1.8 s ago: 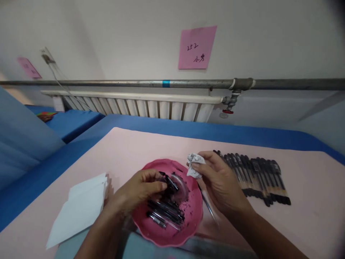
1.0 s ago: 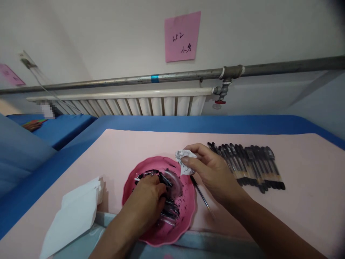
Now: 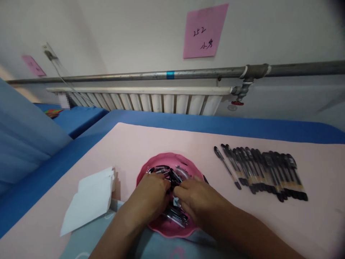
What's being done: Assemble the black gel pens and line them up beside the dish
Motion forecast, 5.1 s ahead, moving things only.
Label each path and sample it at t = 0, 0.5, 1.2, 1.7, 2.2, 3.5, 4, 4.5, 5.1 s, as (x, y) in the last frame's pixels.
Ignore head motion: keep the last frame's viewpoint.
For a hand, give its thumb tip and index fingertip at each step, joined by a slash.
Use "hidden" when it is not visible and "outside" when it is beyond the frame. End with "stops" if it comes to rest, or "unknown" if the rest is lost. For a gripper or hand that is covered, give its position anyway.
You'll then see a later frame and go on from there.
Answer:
ink-stained crumpled tissue: (176, 201) (179, 193) (184, 181) (178, 182) hidden hidden hidden hidden (195, 178)
bunch of black gel pen parts: (171, 194) (171, 194) (172, 194) (172, 194) (172, 194) (173, 199) stops
left hand: (169, 192)/(167, 196) (168, 190)/(167, 195) (169, 191)/(167, 194) (169, 190)/(169, 193) (170, 190)/(169, 191) stops
right hand: (182, 199)/(179, 202) (180, 204)/(174, 200) (191, 184)/(187, 188) (187, 189)/(182, 192) (184, 200)/(182, 200) (187, 205)/(186, 208) (179, 194)/(178, 201) (187, 206)/(188, 210) (200, 169)/(199, 168)

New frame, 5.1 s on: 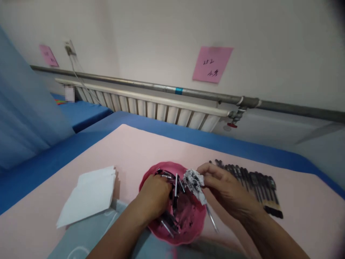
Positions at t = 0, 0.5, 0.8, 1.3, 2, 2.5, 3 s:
ink-stained crumpled tissue: (195, 184) (196, 179) (184, 189) hidden hidden hidden hidden
white tissue sheet: hidden hidden hidden hidden hidden (90, 183) (54, 173)
stack of white tissues: (89, 194) (89, 194) (89, 194) (89, 194) (89, 194) (96, 189) (94, 185)
bunch of black gel pen parts: (171, 202) (165, 213) stops
left hand: (168, 192)/(168, 194) (185, 181)/(188, 178) (177, 185)/(176, 181) unknown
right hand: (200, 177)/(199, 176) (201, 173)/(203, 169) (194, 182)/(194, 178) outside outside/(155, 258) (181, 257)/(170, 257) (180, 249)/(171, 254)

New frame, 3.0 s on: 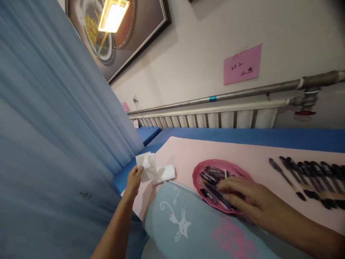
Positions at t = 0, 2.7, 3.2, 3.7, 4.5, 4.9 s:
white tissue sheet: (147, 165) (125, 169) (120, 167) (129, 156) (275, 146) (267, 150)
stack of white tissues: (164, 173) (132, 173) stops
left hand: (143, 165)/(146, 166) (119, 163)/(120, 164) (112, 161)/(112, 163) (122, 153)/(122, 155) (194, 148)/(194, 152) (200, 155)/(201, 158)

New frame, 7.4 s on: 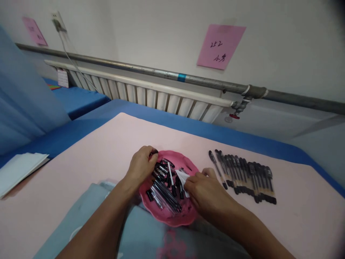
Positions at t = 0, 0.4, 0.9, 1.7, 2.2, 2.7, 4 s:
white tissue sheet: (183, 179) (186, 175) (191, 164) (203, 182) (190, 166) (186, 171) (189, 174)
left hand: (156, 153)/(158, 155) (157, 155)/(161, 155) (158, 153)/(160, 152) (181, 166)/(184, 169) (184, 168)/(188, 173) (179, 166)/(181, 159) (191, 172)/(191, 168)
right hand: (191, 193)/(190, 198) (191, 190)/(187, 191) (195, 169)/(190, 171) (201, 164)/(201, 163) (201, 161)/(201, 157) (193, 173)/(192, 167) (196, 169)/(198, 171)

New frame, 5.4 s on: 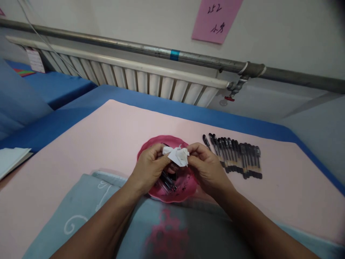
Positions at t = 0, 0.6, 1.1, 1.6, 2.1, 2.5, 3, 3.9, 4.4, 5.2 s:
white tissue sheet: (177, 155) (175, 153) (172, 160) (155, 141) (187, 142) (182, 145) (174, 148) (176, 166) (174, 169) (184, 160)
left hand: (179, 153)/(177, 152) (178, 155)/(177, 147) (179, 158)/(178, 153) (154, 140)/(150, 137) (157, 140)/(157, 133) (132, 130)/(131, 127) (138, 133)/(138, 131) (142, 137)/(143, 134) (145, 138)/(147, 135) (180, 151)/(179, 152)
right hand: (183, 157)/(186, 153) (185, 159)/(177, 155) (179, 165)/(176, 168) (179, 165)/(174, 161) (196, 144)/(194, 143) (192, 151)/(185, 150) (186, 156)/(178, 155) (182, 169)/(181, 175) (181, 172)/(178, 172) (185, 152)/(183, 148)

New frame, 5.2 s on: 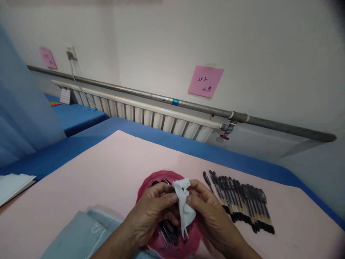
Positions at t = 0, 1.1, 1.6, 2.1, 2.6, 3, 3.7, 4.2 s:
white tissue sheet: (184, 204) (178, 202) (178, 207) (179, 205) (181, 203) (178, 205) (155, 174) (159, 178)
left hand: (180, 193)/(179, 193) (179, 195)/(174, 203) (179, 196)/(172, 210) (180, 196)/(183, 199) (179, 192)/(183, 192) (180, 195)/(181, 199) (149, 169)/(148, 174) (152, 173)/(151, 179)
right hand: (185, 194)/(183, 189) (179, 199)/(180, 188) (178, 203)/(181, 200) (180, 200)/(182, 197) (197, 192)/(194, 191) (189, 201)/(178, 195) (182, 200)/(177, 202) (178, 207)/(172, 209)

